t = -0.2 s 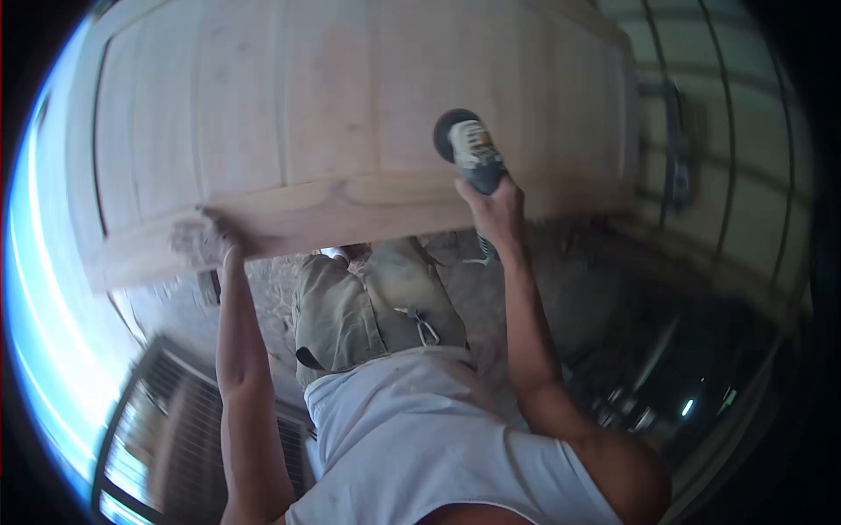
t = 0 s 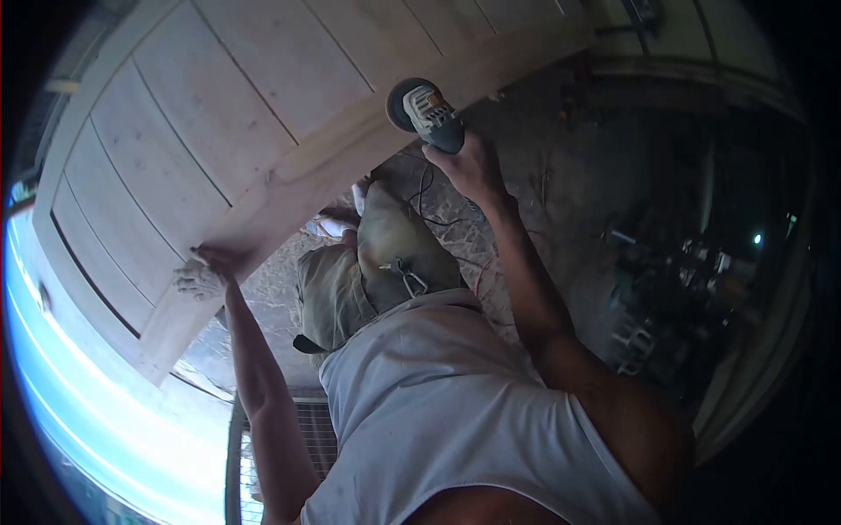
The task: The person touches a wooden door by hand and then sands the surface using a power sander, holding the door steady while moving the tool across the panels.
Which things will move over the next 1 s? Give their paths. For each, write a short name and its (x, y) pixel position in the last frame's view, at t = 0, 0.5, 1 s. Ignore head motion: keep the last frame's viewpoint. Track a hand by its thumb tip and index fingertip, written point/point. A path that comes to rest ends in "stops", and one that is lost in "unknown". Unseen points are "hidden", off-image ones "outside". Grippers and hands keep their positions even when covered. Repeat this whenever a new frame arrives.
handheld power sander with round disc: (436, 121) (457, 133) (458, 79)
left hand: (192, 243)/(172, 263) (261, 200)/(239, 191) (427, 217)/(428, 217)
right hand: (429, 148)/(444, 134) (439, 146)/(443, 144) (449, 76)/(442, 83)

